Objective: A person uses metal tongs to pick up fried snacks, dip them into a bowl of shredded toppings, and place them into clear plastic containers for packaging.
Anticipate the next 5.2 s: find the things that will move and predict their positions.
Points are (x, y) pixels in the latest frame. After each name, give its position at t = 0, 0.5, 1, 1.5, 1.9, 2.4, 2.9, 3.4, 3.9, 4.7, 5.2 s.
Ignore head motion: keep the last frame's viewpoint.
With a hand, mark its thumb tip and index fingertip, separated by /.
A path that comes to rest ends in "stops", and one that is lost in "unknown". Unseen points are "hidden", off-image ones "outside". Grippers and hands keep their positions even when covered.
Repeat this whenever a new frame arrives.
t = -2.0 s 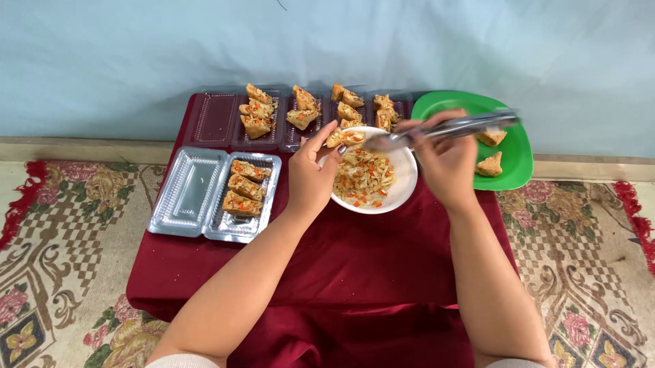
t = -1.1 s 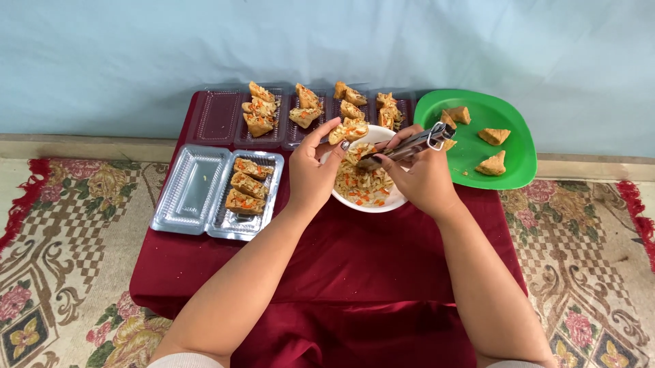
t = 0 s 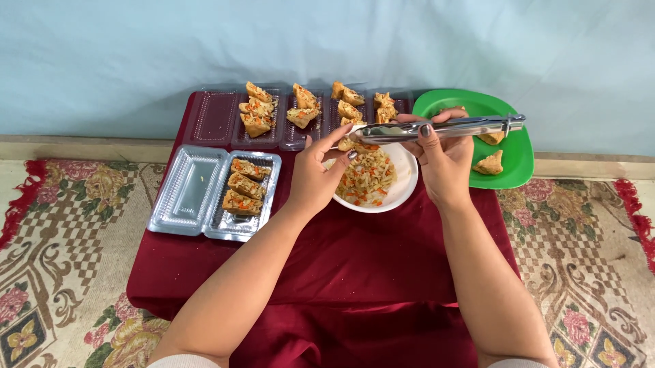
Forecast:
metal tongs: (438, 129) (430, 127) (432, 125) (429, 128) (432, 125) (432, 125) (464, 122) (406, 147) (401, 151) (424, 138) (435, 135)
stuffed fried tofu piece: (354, 144) (349, 142) (354, 141) (355, 145) (358, 146) (357, 144) (345, 136) stops
left hand: (353, 154)/(351, 123) (351, 154)/(353, 129) (351, 152)/(351, 126) (353, 154)/(350, 119) (351, 159)/(351, 124) (352, 154)/(348, 123) (338, 148)/(335, 118) (333, 144)/(328, 115) (333, 147)/(329, 116) (338, 146)/(333, 117) (341, 145)/(334, 119)
right hand: (431, 122)/(441, 117) (433, 117)/(441, 115) (443, 113)/(446, 114) (428, 116)/(438, 115) (439, 114)/(444, 113) (439, 116)/(445, 114) (441, 110)/(461, 112) (370, 160)/(388, 146) (369, 159)/(380, 151) (392, 142)/(404, 139) (402, 140)/(419, 136)

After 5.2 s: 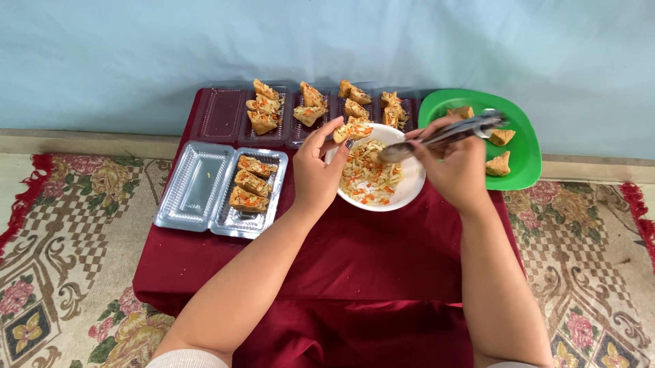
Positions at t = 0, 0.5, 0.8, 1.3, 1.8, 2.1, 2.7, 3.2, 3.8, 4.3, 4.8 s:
metal tongs: (442, 136) (414, 147) (417, 143) (457, 129) (453, 129) (453, 130) (453, 128) (439, 130) (447, 128) (453, 127) (469, 125)
stuffed fried tofu piece: (352, 132) (352, 132) (353, 133) (352, 133) (358, 144) (357, 144) (365, 144) stops
left hand: (348, 145)/(342, 119) (350, 146)/(343, 119) (351, 146)/(342, 118) (348, 150)/(339, 116) (359, 159)/(354, 121) (357, 158)/(360, 129) (360, 158)/(356, 123) (362, 158)/(363, 128) (360, 157)/(361, 131) (355, 156)/(358, 131) (358, 159)/(354, 135)
right hand: (410, 141)/(426, 137) (386, 156)/(400, 149) (388, 152)/(401, 144) (426, 125)/(445, 125) (443, 124)/(457, 120) (445, 125)/(457, 122) (461, 120)/(467, 118) (441, 119)/(447, 119) (450, 118)/(458, 118) (456, 117)/(465, 117) (458, 112)/(475, 114)

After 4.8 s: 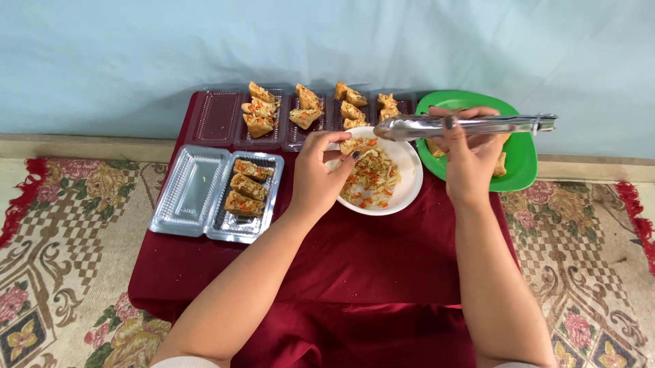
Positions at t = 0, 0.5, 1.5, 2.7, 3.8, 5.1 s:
metal tongs: (465, 127) (455, 127) (465, 122) (433, 155) stops
stuffed fried tofu piece: (358, 145) (354, 159) (358, 178) hidden hidden (355, 187)
left hand: (353, 160)/(350, 136) (362, 171)/(355, 155) (355, 186)/(349, 164) (351, 102)/(380, 101) (341, 102)/(377, 76) (247, 239)/(252, 233)
right hand: (454, 113)/(470, 115) (432, 123)/(460, 117) (445, 117)/(476, 120) (395, 112)/(410, 77) (384, 135)/(389, 93) (269, 237)/(261, 220)

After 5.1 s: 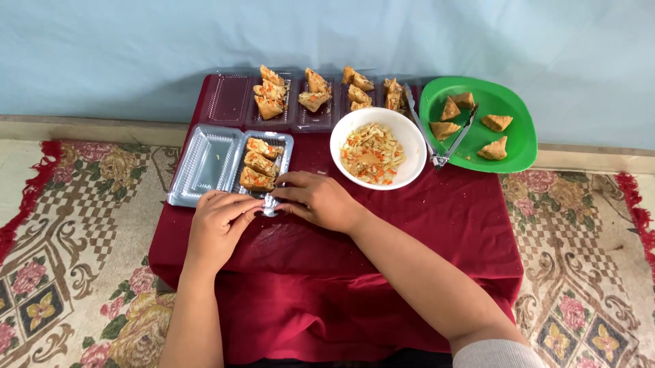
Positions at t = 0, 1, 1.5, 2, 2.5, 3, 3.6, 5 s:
clear plastic container with three snacks: (233, 169) (232, 168) (233, 168) (233, 168) (231, 165) (234, 168) (233, 162) (212, 91)
left hand: (260, 210)/(264, 204) (252, 205)/(259, 199) (252, 210)/(237, 187) (229, 220)/(239, 210) (224, 212)/(249, 201) (234, 195)/(239, 186) (242, 188)/(234, 174) (181, 94)/(196, 113)
right hand: (280, 208)/(273, 192) (278, 198)/(272, 194) (274, 199)/(269, 192) (278, 200)/(270, 185) (279, 197)/(270, 182) (277, 188)/(268, 179) (274, 197)/(264, 186) (248, 114)/(246, 118)

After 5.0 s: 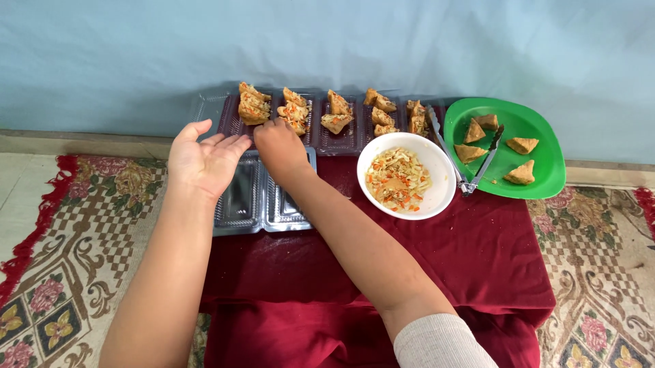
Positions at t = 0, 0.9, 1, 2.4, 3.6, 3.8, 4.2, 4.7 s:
metal tongs: (465, 160) (465, 160) (465, 160) (469, 159) (488, 154) (502, 152) (548, 134) (486, 177)
left hand: (205, 118)/(216, 134) (322, 222)/(322, 187) (321, 224)/(322, 191) (353, 212)/(353, 183) (361, 213)/(368, 187) (366, 216)/(370, 188) (468, 257)/(432, 153) (441, 204)/(443, 143)
right hand: (268, 135)/(267, 139) (488, 185)/(474, 169) (490, 195)/(481, 165) (483, 186)/(497, 173) (507, 189)/(517, 181) (522, 195)/(531, 186) (571, 183)/(594, 167) (517, 164)/(520, 154)

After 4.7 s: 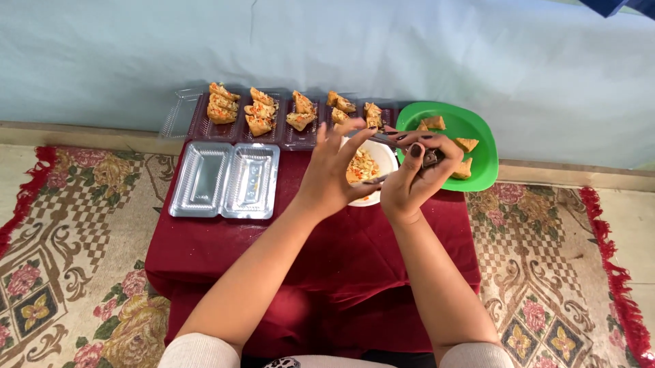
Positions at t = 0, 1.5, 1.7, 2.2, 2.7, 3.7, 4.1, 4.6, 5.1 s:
metal tongs: (399, 156) (417, 148) (417, 136) (424, 139) (390, 157) (397, 156) (395, 158) (398, 155) (419, 138)
stuffed fried tofu piece: (349, 174) (349, 174) (345, 169) (337, 164) stops
left hand: (380, 186)/(375, 131) (336, 184)/(333, 145) (339, 175)/(339, 147) (332, 167)/(332, 147) (334, 169)/(332, 148) (329, 169)/(323, 146) stops
right hand: (418, 145)/(423, 138) (402, 149)/(412, 141) (401, 139)/(409, 130) (402, 140)/(413, 130) (368, 166)/(375, 152) (380, 164)/(384, 154) (375, 164)/(380, 155) (377, 162)/(390, 149) (397, 134)/(413, 127)

